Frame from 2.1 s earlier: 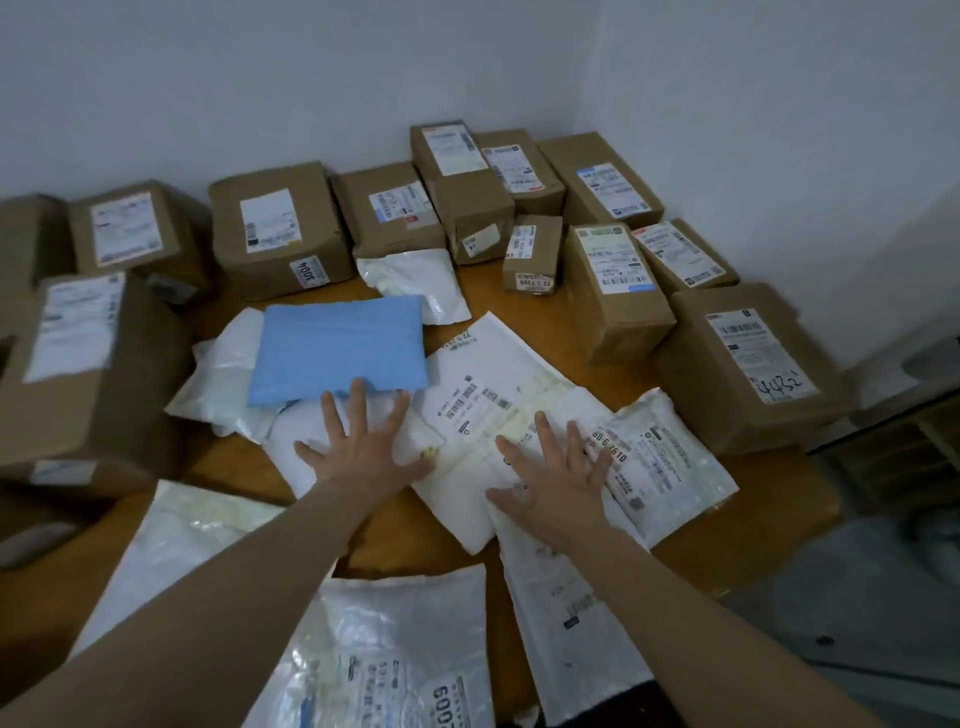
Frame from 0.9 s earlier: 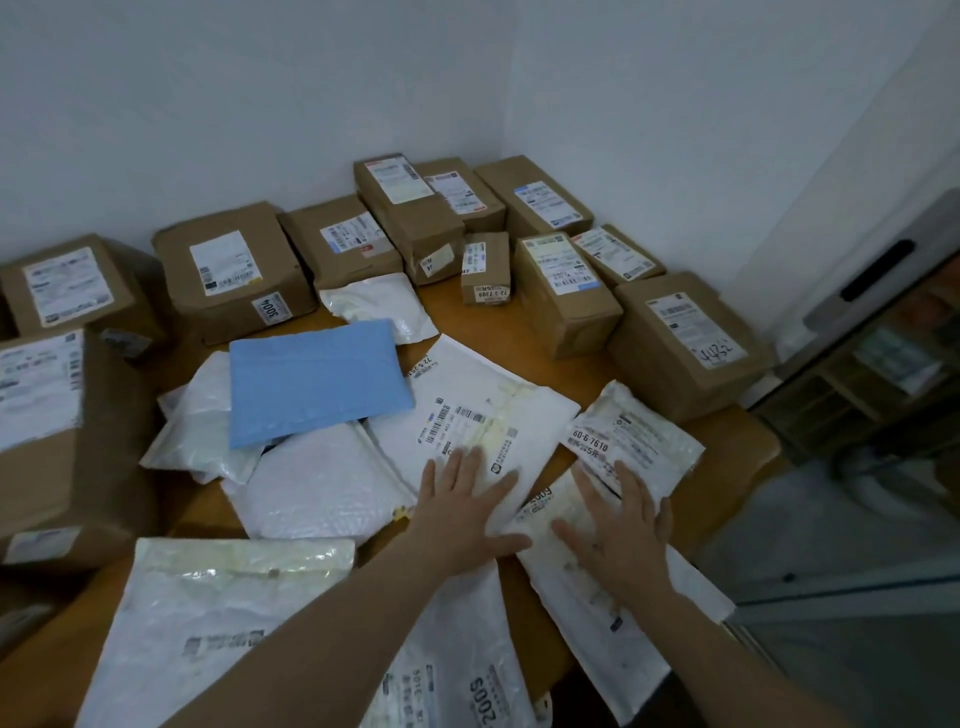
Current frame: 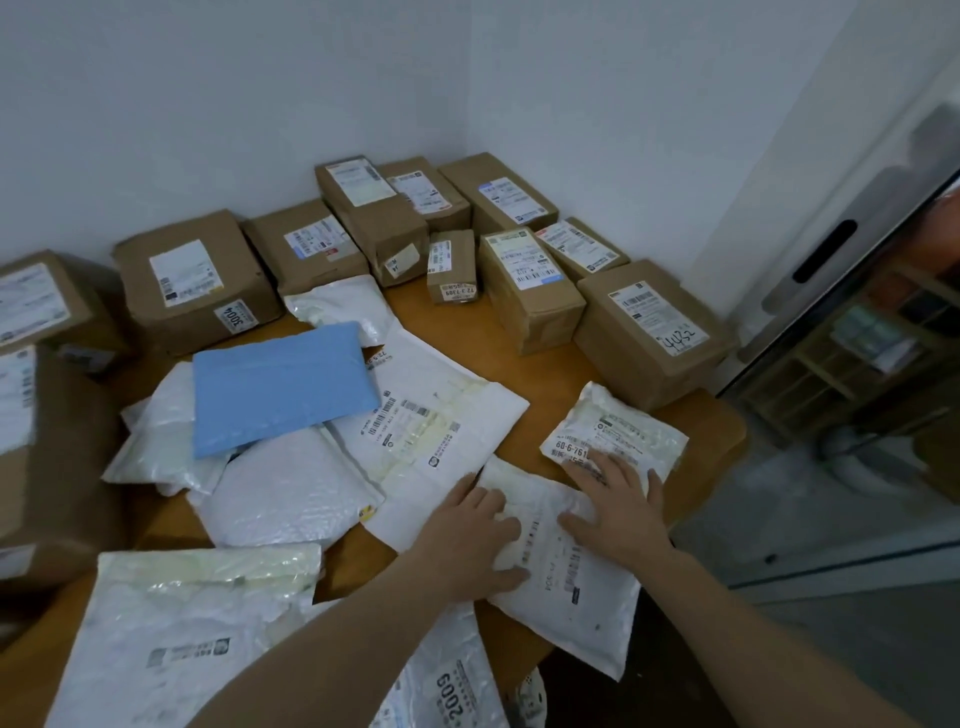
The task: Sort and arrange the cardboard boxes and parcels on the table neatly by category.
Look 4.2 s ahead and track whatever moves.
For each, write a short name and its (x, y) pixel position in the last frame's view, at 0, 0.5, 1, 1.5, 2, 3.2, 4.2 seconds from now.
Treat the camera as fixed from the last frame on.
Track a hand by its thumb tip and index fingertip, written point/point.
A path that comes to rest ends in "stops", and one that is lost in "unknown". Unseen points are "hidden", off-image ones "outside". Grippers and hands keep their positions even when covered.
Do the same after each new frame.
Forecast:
blue padded mailer: (282, 386) (282, 386) (272, 383) (273, 303) (388, 354) (453, 343) (453, 343)
large white mailer with tape across the middle: (425, 431) (416, 427) (416, 450) stops
small white padded mailer with yellowish tape: (161, 432) (161, 432) (161, 432) (161, 432) (161, 432) (161, 432) (246, 396)
long white mailer: (562, 563) (523, 523) stops
left hand: (529, 563)/(521, 520) (366, 505)/(348, 463) (288, 438)/(219, 401) (266, 313)/(248, 352) (360, 370)/(362, 362) (332, 308)/(329, 295) (197, 388)/(155, 388)
right hand: (558, 508)/(565, 463) (432, 449)/(430, 439) (333, 423)/(312, 369) (335, 296)/(336, 294) (404, 343)/(409, 315) (370, 254)/(372, 280) (267, 399)/(269, 343)

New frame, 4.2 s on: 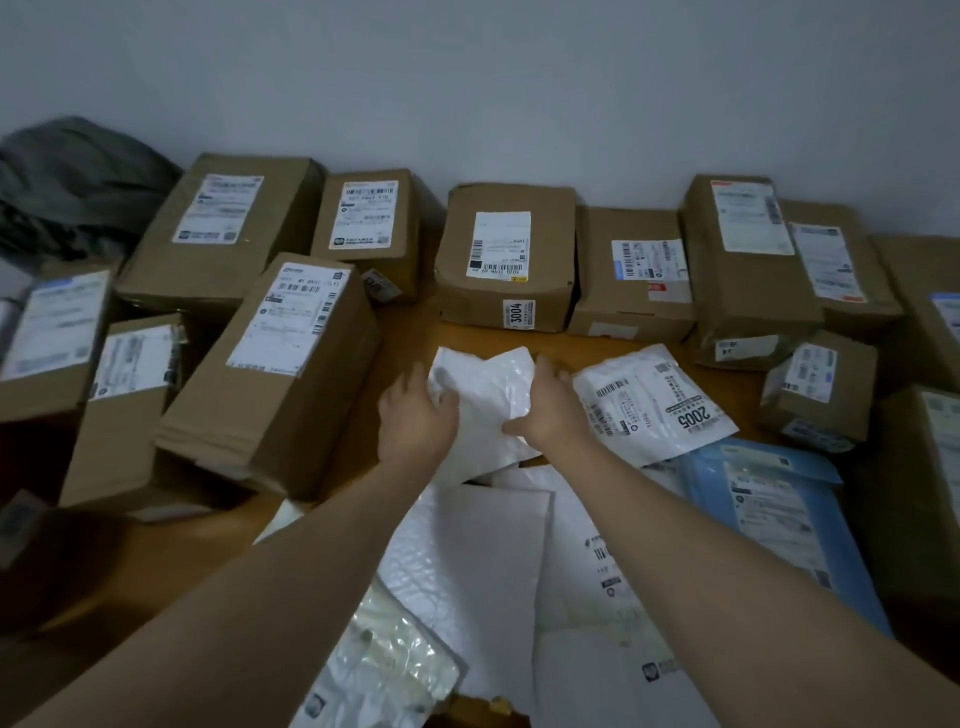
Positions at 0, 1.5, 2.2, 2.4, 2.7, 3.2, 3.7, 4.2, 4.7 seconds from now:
small white padded mailer with yellowish tape: (483, 408) (525, 444) (546, 432) (534, 420) (515, 390) (523, 388) stops
small flat white mailer: hidden (424, 375) (446, 381) (428, 392) (404, 394) stops
white bubble mailer: (465, 578) (465, 578) (465, 578) (465, 578) (465, 578) (483, 584) (516, 506) (454, 530) (430, 523)
large white mailer with taped top edge: (367, 660) (367, 660) (367, 660) (367, 660) (367, 660) (367, 660) (367, 660) outside outside
left hand: (449, 385)/(416, 357) (465, 439)/(448, 386) (481, 429)/(482, 379) (438, 443)/(448, 403) (512, 452)/(521, 400) (489, 564)/(508, 473) (485, 478)/(498, 448) (326, 619)/(340, 570) (323, 718)/(341, 585)
right hand: (501, 428)/(536, 364) (556, 458)/(542, 423) (534, 451)/(555, 409) (532, 437)/(543, 393) (543, 414)/(535, 366) (527, 478)/(531, 450) (537, 451)/(556, 476) (507, 551)/(509, 502) (452, 585)/(470, 538)

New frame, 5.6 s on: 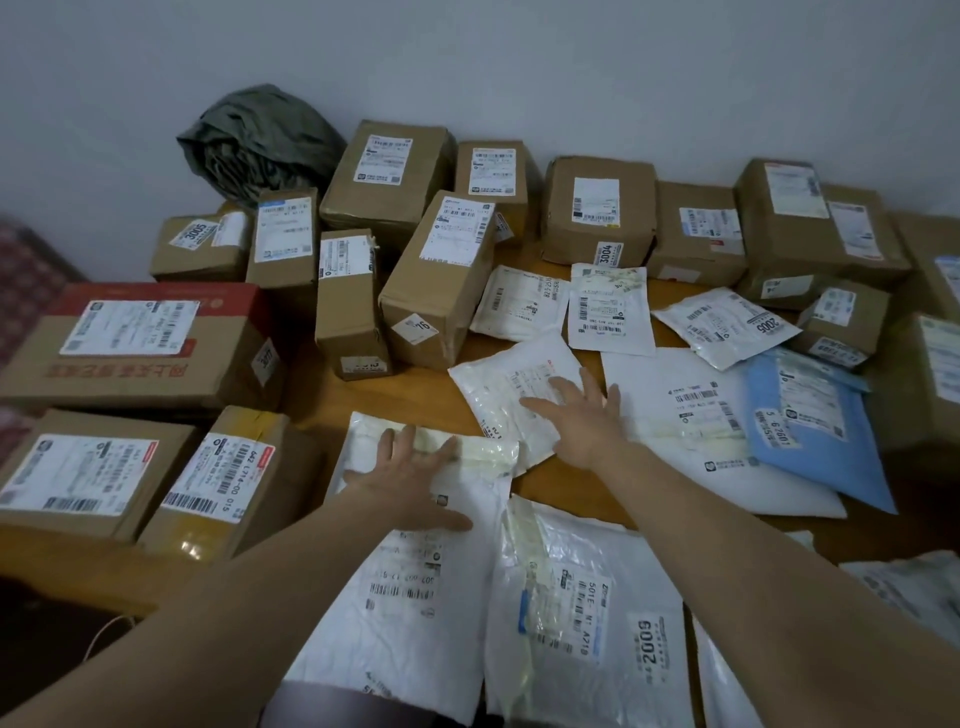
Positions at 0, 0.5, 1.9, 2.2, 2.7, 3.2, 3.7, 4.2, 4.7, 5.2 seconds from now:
blue padded mailer: (813, 423) (813, 423) (813, 423) (820, 427) (815, 427) (812, 430) (812, 430) (812, 430) (811, 438) (813, 468)
large white mailer with tape across the middle: (705, 432) (705, 432) (677, 441) (671, 435) (670, 439) (665, 442) (665, 442) (665, 442) (674, 437) (665, 454)
white bubble mailer: (521, 393) (533, 393) (499, 398) stops
long white mailer: (735, 653) (735, 653) (735, 653) (735, 653) (735, 653) (714, 641) (696, 647) (687, 611) stops
small white parcel marked 7618: (915, 597) (915, 597) (915, 597) (915, 597) (915, 597) (915, 597) (915, 597) (893, 661) (827, 627) (827, 627)
large white mailer with taped top edge: (408, 563) (402, 566) (395, 499) stops
white mailer marked 2009: (588, 615) (588, 615) (588, 615) (588, 615) (588, 615) (548, 618) (518, 607) (524, 586) stops
left hand: (472, 528)/(457, 435) (455, 544)/(441, 448) (684, 482)/(682, 419) (681, 509)/(698, 445) (703, 498)/(699, 433) (723, 700)/(709, 543) outside/(692, 558) (807, 569)/(774, 483) (751, 499)/(736, 432) (742, 483)/(721, 407)
right hand: (563, 434)/(524, 391) (530, 435)/(524, 395) (716, 452)/(721, 404) (778, 481)/(760, 453) (785, 481)/(782, 449) (765, 593)/(736, 535) (767, 629)/(761, 572) (922, 610)/(918, 597) (803, 473)/(792, 450) (795, 444)/(782, 419)

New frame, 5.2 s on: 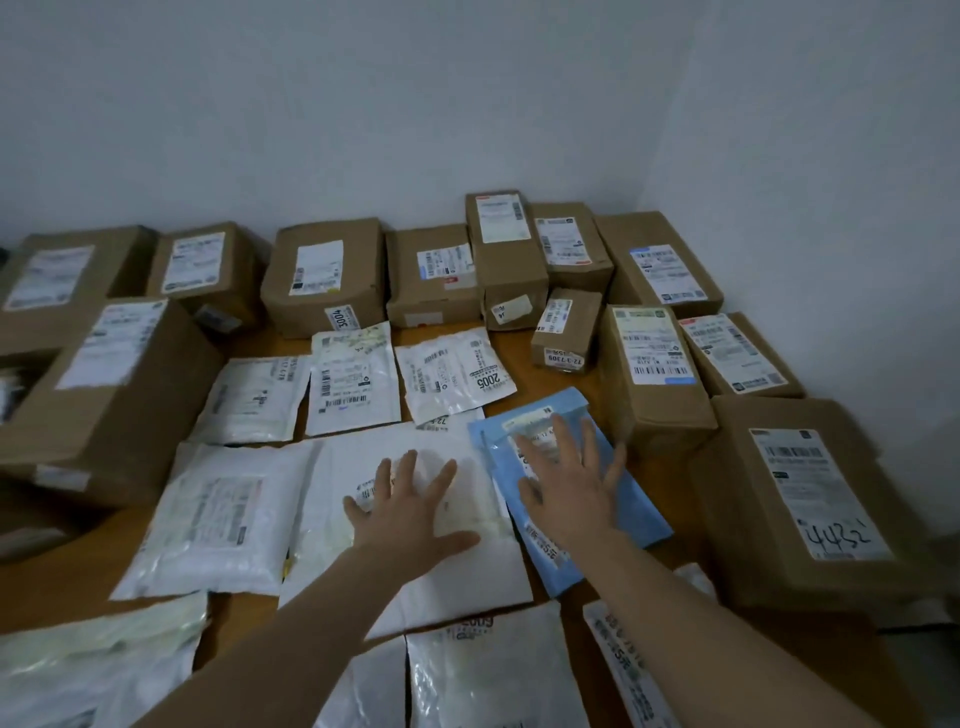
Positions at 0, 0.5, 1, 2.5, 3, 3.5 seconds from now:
left hand: (477, 536)/(452, 455) (432, 486)/(391, 417) (350, 477)/(311, 433) outside outside outside
right hand: (524, 473)/(519, 446) (454, 409)/(446, 372) (397, 441)/(396, 401) outside outside/(80, 368) outside

